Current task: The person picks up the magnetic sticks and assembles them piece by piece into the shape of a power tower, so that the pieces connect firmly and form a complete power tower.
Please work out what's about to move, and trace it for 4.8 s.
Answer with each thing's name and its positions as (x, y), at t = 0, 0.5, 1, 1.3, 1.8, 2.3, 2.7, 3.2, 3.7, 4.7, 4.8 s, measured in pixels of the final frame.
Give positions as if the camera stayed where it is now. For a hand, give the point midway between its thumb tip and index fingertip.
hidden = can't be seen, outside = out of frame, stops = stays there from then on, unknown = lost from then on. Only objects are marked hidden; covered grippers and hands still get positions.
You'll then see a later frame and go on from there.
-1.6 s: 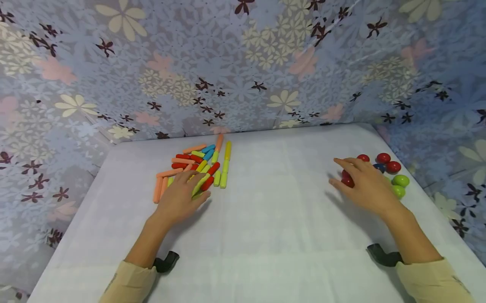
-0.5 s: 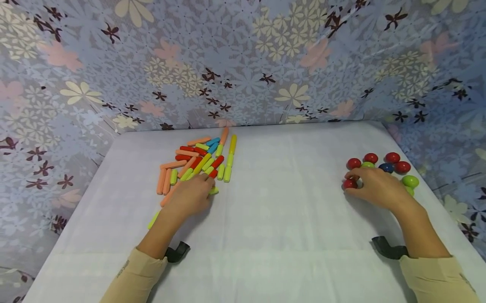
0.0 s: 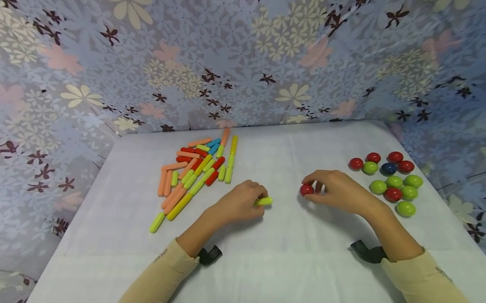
short lime green stick: (264, 201) (269, 206) (268, 212) (272, 209) (268, 201) (272, 206) (270, 205) (272, 208) (272, 209) stops
red ball: (307, 190) (285, 202) (276, 199) (272, 196) hidden hidden hidden (259, 207) (258, 224) (255, 223) (254, 219)
red ball: (355, 163) (355, 163) (355, 163) (355, 163) (342, 174) (286, 197) (285, 200) (288, 204) stops
left hand: (268, 203) (276, 209) (282, 202) (278, 206) (273, 206) (277, 209) (276, 210) (277, 212) (280, 211) (277, 209) (270, 199)
right hand: (311, 191) (291, 205) (316, 172) (354, 160) (342, 173) (292, 199) (290, 203) (290, 207) stops

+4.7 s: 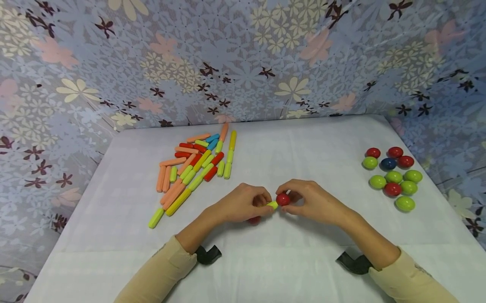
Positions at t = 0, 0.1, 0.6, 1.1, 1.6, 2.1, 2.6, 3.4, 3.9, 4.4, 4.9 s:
red ball: (254, 219) (253, 215) (258, 213) stops
red ball: (283, 199) (284, 200) (290, 200) (291, 202) (292, 202) (292, 200) (292, 204) (292, 214) (292, 214) (292, 214) (293, 208)
short lime green stick: (227, 170) (227, 170) (228, 169) (230, 172) (245, 181) (262, 191) (265, 191) (265, 191) (267, 191) (270, 195) (265, 192)
lime green ball: (370, 162) (370, 162) (370, 162) (370, 162) (370, 162) (370, 162) (370, 162) (369, 162) (306, 171) (277, 183) (269, 178)
long yellow stick: (233, 141) (233, 141) (233, 141) (247, 148) stops
left hand: (276, 205) (270, 195) (235, 172) (238, 171) (238, 170) (269, 191) (273, 195) (271, 195) (275, 194) (276, 198) (273, 195)
right hand: (286, 202) (286, 203) (287, 207) (288, 209) (287, 208) (287, 205) (288, 208) (367, 160) (313, 169) (283, 183) (286, 210)

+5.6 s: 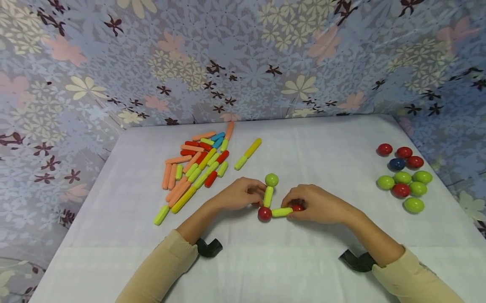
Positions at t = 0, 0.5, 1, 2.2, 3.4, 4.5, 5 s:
short lime green stick: (282, 212) (284, 207) (284, 203) (285, 200) (284, 198) (289, 202) (287, 192)
red ball: (264, 214) (267, 212) (270, 211) (275, 211) (284, 213) (287, 218) (293, 208)
red ball: (298, 208) (299, 202) (297, 196) (294, 186) (284, 182) (291, 186) (279, 177)
short lime green stick: (268, 197) (270, 197) (267, 195) (269, 197) (269, 205) (272, 206) (276, 203)
lime green ball: (271, 179) (274, 181) (264, 181) (262, 183) hidden (261, 195) (260, 200)
short lime green stick: (241, 162) (241, 162) (241, 162) (241, 164) (274, 188) (277, 192) (270, 188)
left hand: (270, 194) (272, 194) (270, 193) (249, 163) (278, 188) (270, 196) (261, 189)
right hand: (291, 213) (291, 208) (292, 203) (295, 198) (289, 200) (294, 188) (288, 197)

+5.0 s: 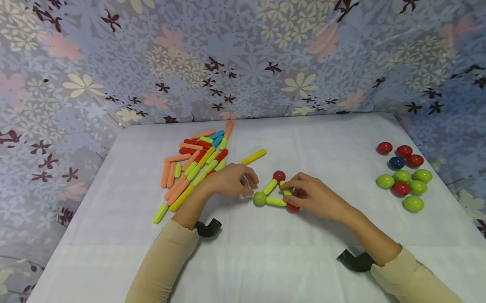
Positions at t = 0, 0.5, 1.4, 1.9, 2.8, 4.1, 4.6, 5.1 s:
short lime green stick: (286, 191) (285, 190) (280, 192) (278, 193) (283, 193) (281, 199) (277, 204) (277, 203)
red ball: (292, 206) (294, 204) (292, 201) (292, 200) (287, 209) (266, 202) (260, 200) (260, 200)
red ball: (279, 176) (278, 176) (271, 181) (267, 184) (280, 178) (295, 194) (292, 207) (292, 207)
short lime green stick: (276, 201) (275, 201) (275, 207) (276, 209) (271, 202) (269, 187) stops
lime green ball: (260, 199) (259, 199) (259, 209) (260, 214) (256, 196) (272, 175) (281, 179) (280, 179)
short lime green stick: (270, 187) (269, 187) (264, 195) (263, 198) (269, 187) (284, 184) (286, 192) (286, 191)
short lime green stick: (221, 166) (225, 165) (270, 171) (267, 173) (283, 170) (301, 189) (296, 202) (297, 202)
short red stick: (212, 177) (212, 177) (212, 177) (212, 177) (247, 182) (275, 166) (283, 171) (283, 170)
short red stick: (222, 155) (222, 155) (222, 155) (222, 155) (222, 155) (221, 158) (222, 159) (235, 154)
left hand: (260, 188) (231, 168) (276, 173) (273, 176) (258, 180) (235, 162) (225, 162) (243, 161)
right hand: (288, 195) (287, 198) (286, 200) (286, 201) (288, 197) (295, 193) (289, 208) (288, 207)

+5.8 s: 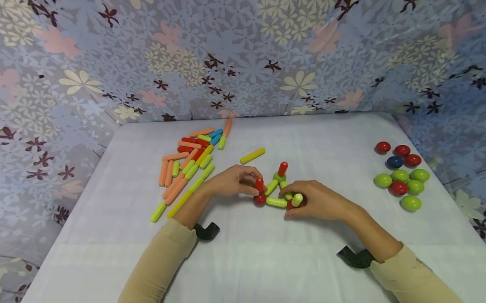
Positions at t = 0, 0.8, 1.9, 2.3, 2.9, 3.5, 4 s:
red ball: (383, 147) (383, 147) (383, 147) (381, 147) (337, 159) (309, 190) (309, 190)
right hand: (287, 206) (367, 174) (333, 147) (381, 147) (341, 157) (334, 172) (401, 159)

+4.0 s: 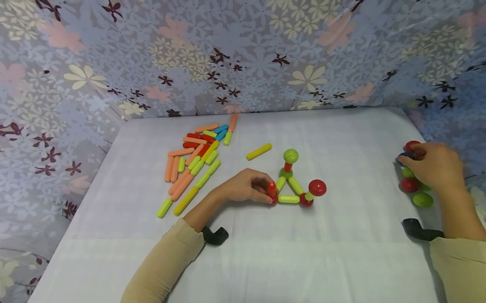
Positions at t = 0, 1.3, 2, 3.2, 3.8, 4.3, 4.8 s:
short lime green stick: (289, 199) (289, 199) (285, 203) (280, 204) stops
red ball: (273, 199) (272, 201) (269, 197) (266, 194) (262, 199) stops
red ball: (305, 201) (305, 201) (301, 211) (295, 216) stops
lime green ball: (286, 173) (286, 173) (294, 179) (297, 183) (289, 183) (289, 182) hidden
short lime green stick: (295, 186) (295, 186) (297, 194) (297, 196) (292, 197) stops
long yellow stick: (259, 151) (259, 151) (259, 151) (255, 156) (274, 166) (277, 178) (277, 179)
short lime green stick: (309, 196) (309, 196) (305, 207) (297, 212) stops
short red stick: (288, 167) (288, 167) (296, 173) (300, 178) (291, 177) (291, 177) (289, 174)
short red stick: (271, 189) (272, 193) (269, 190) (268, 187) (263, 192) stops
lime green ball: (291, 156) (290, 156) (300, 162) (304, 168) (294, 166) (294, 166) (290, 162)
red ball: (317, 188) (317, 188) (312, 200) (303, 207) stops
dark blue ball: (405, 157) (274, 182) (271, 179) (268, 175) (263, 181) (261, 187) (261, 187)
left hand: (279, 196) (279, 196) (276, 193) (259, 165) (280, 171) (282, 178) (283, 180)
right hand: (412, 156) (300, 163) (297, 177) (299, 185) (293, 180) stops

